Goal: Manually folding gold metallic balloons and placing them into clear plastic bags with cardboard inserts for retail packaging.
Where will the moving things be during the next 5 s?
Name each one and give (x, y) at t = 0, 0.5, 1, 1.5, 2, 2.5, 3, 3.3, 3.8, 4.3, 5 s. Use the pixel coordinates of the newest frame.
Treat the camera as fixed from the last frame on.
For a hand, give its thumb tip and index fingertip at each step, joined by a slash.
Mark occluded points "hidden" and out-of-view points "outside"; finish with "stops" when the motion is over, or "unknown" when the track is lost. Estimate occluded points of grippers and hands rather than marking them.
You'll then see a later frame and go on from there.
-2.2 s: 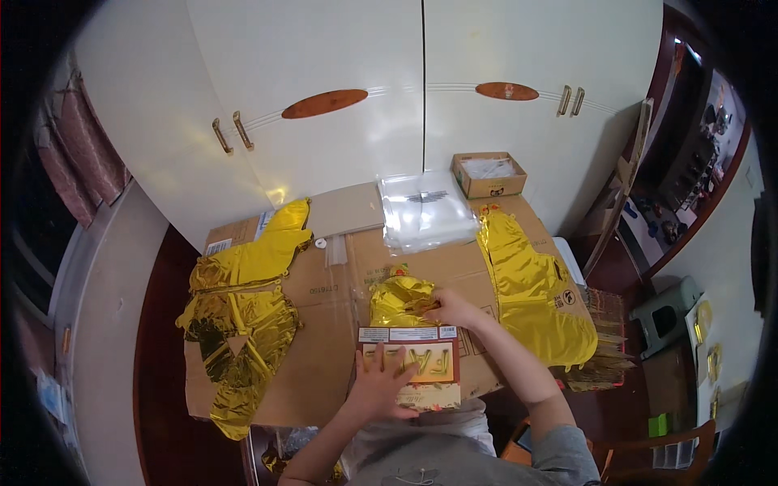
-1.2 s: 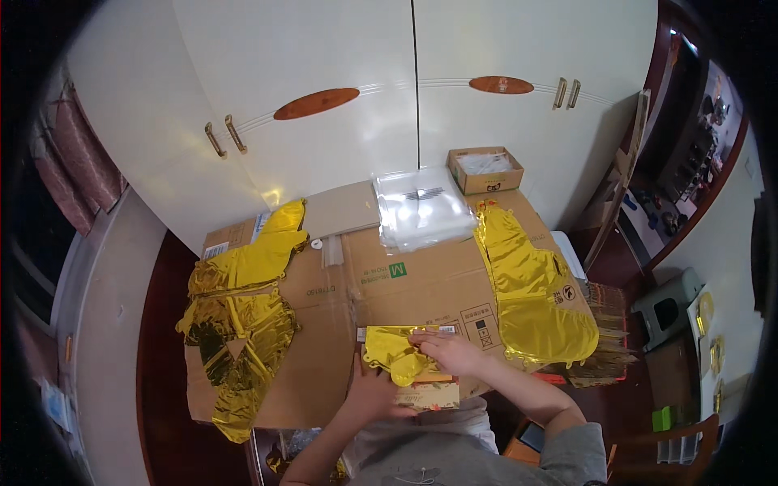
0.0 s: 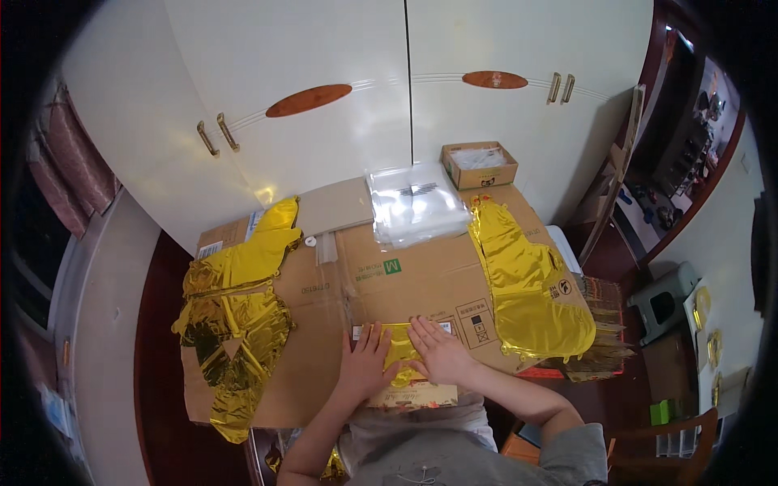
gold foil balloon: (400, 350) (400, 357) (408, 361) (417, 357) (419, 356) (420, 358) (418, 364) (416, 365) (411, 370) stops
FALL printed cardboard insert: (406, 368) (405, 371) (418, 374) (419, 371) (418, 370) (429, 375) (500, 324) (487, 317) stops
left hand: (397, 363)/(385, 331) (398, 345)/(408, 318) (401, 350)/(415, 328) (411, 356)/(428, 336) (421, 362)/(430, 329) (425, 359)/(436, 333) (422, 355)/(435, 333) (419, 354)/(434, 330) (415, 346)/(429, 320) (412, 341)/(426, 324) (419, 354)/(434, 331)
right hand: (410, 362)/(412, 328) (412, 364)/(412, 329) (422, 364)/(424, 324) (429, 414)/(414, 394) (428, 412)/(413, 394) (451, 413)/(440, 406) (529, 355)/(521, 348) (471, 370)/(471, 354) (420, 374)/(420, 356) (419, 360)/(414, 354) (420, 395)/(417, 373)

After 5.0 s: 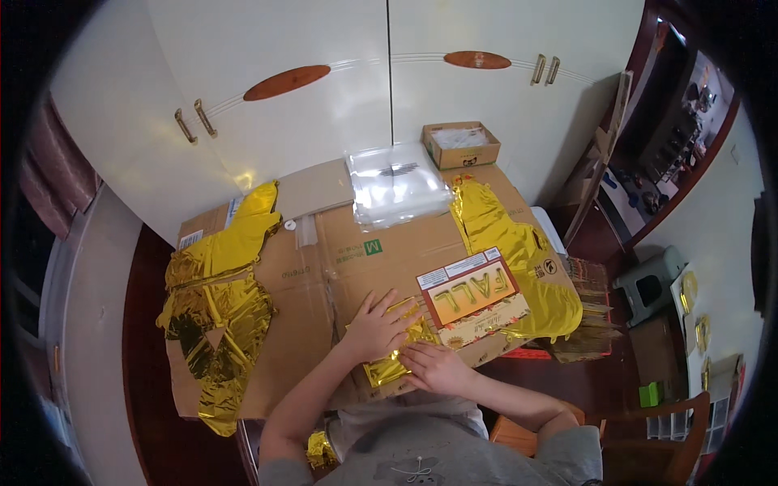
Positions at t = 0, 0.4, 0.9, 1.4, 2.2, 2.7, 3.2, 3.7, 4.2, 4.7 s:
gold foil balloon: (394, 349) (394, 349) (395, 349) (394, 345) (390, 361) (383, 359) (380, 362) (381, 361) (384, 361) (388, 353)
left hand: (404, 336)/(418, 313) (405, 336)/(419, 312) (404, 334)/(424, 314) (397, 353)/(404, 324) (381, 401)/(391, 385) (344, 357)/(346, 344) (351, 356)/(354, 356) (350, 360)/(352, 358) (351, 356)/(356, 353) (358, 356)/(361, 349)
right hand: (407, 378)/(403, 356) (406, 379)/(401, 356) (406, 378)/(402, 355) (409, 379)/(402, 356) (416, 395)/(407, 383) (420, 329)/(402, 328) (408, 334)/(400, 332) (404, 333)/(402, 332) (409, 336)/(404, 331) (406, 322)/(403, 323)

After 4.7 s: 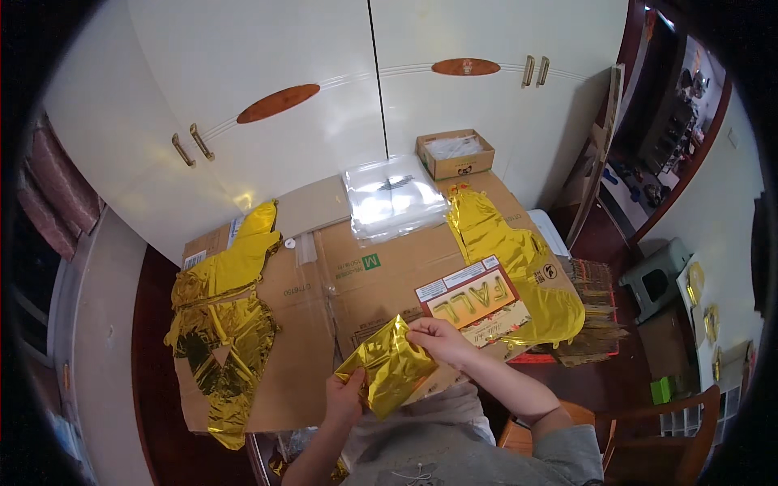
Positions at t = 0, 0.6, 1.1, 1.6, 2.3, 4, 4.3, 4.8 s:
gold foil balloon: (389, 366) (380, 364) (379, 362) (395, 378) (373, 361) (396, 364) stops
FALL printed cardboard insert: (472, 305) (472, 305) (472, 305) (472, 305) (473, 308) (401, 355) stops
left hand: (361, 369)/(363, 363) (355, 372)/(358, 362) (355, 373)/(355, 364) (376, 378)/(378, 352) (354, 370)/(364, 351) (383, 365)/(389, 354) (359, 372)/(347, 360) (403, 400)/(378, 352)
right hand: (406, 335)/(403, 336) (398, 330)/(392, 337) (388, 336)/(390, 332) (383, 355)/(382, 345) (465, 361)/(449, 319) (409, 365)/(396, 329) stops

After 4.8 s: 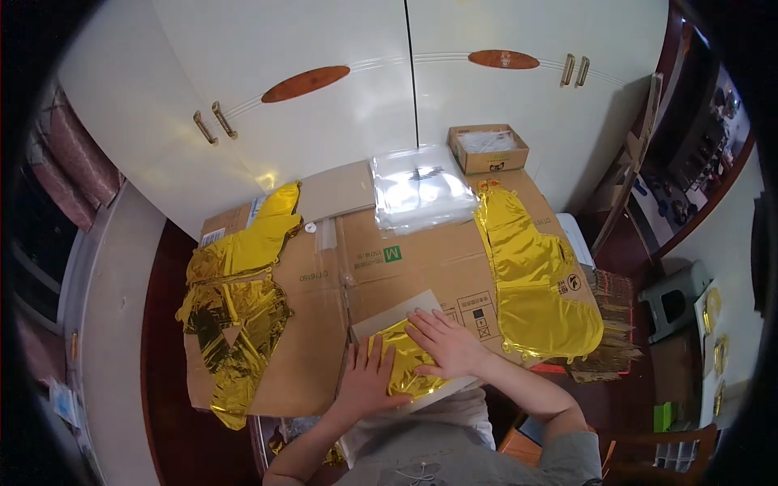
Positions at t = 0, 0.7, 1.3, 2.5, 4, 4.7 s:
FALL printed cardboard insert: (412, 352) (412, 354) (412, 352) (410, 353) (415, 354) (419, 369)
left hand: (409, 398)/(390, 348) (405, 408)/(390, 346) (370, 340)/(369, 328) (397, 358)/(388, 339) (383, 393)/(368, 362) (399, 411)/(409, 408)
right hand: (416, 370)/(412, 326) (430, 386)/(414, 332) (408, 377)/(406, 335) (406, 376)/(404, 334) (431, 380)/(412, 335) (433, 391)/(410, 354)

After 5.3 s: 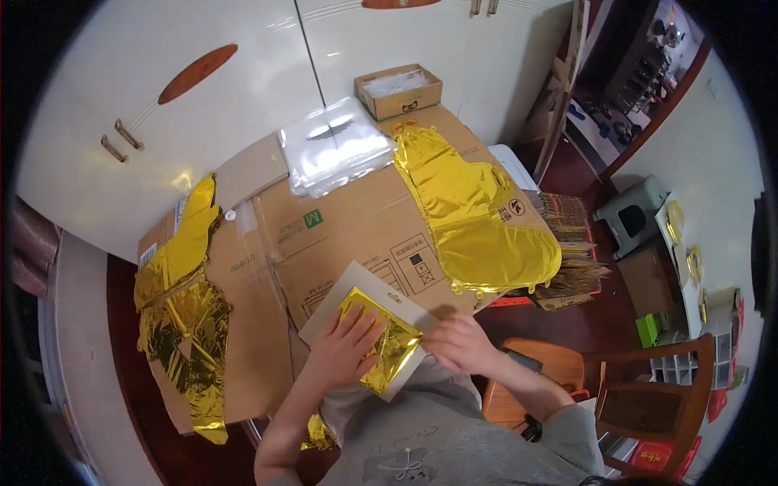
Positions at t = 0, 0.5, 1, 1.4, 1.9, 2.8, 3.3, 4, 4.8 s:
right hand: (435, 354)/(424, 344) (434, 362)/(415, 354) (430, 360)/(411, 354) (422, 368)/(409, 356) (420, 376)/(409, 363) (411, 344)/(415, 322) (417, 342)/(416, 319) (414, 342)/(426, 335) (412, 366)/(410, 356)

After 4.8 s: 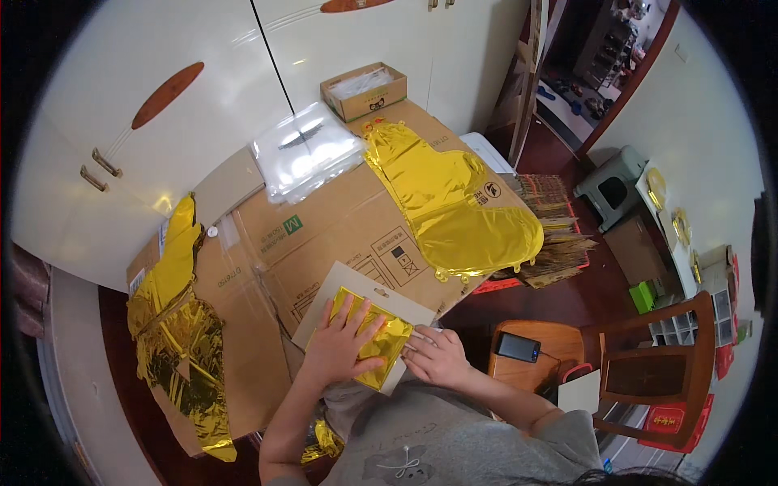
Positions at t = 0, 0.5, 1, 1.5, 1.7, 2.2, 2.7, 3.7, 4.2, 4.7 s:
gold foil balloon: (370, 339) (370, 339) (368, 339) (367, 338) (368, 337) (366, 338) (358, 337) (356, 349) (319, 341) (318, 336)
FALL printed cardboard insert: (363, 329) (364, 329) (363, 329) (362, 329) (362, 328) (361, 328) (358, 331) (354, 343) (317, 335) (316, 331)
left hand: (383, 362)/(381, 318) (384, 363)/(389, 329) (383, 362)/(390, 328) (383, 368)/(387, 324) (383, 370)/(381, 315) (387, 368)/(376, 308) (366, 380)/(345, 358) (366, 383)/(368, 380) (342, 381)/(339, 380) (333, 371)/(338, 376)
right hand: (408, 359)/(405, 350) (417, 369)/(406, 357) (421, 352)/(402, 339) (417, 349)/(406, 331) (403, 351)/(402, 325) (397, 352)/(402, 321) (408, 349)/(402, 310) (323, 177)/(323, 171) (317, 170)/(322, 165) (320, 171)/(323, 166)

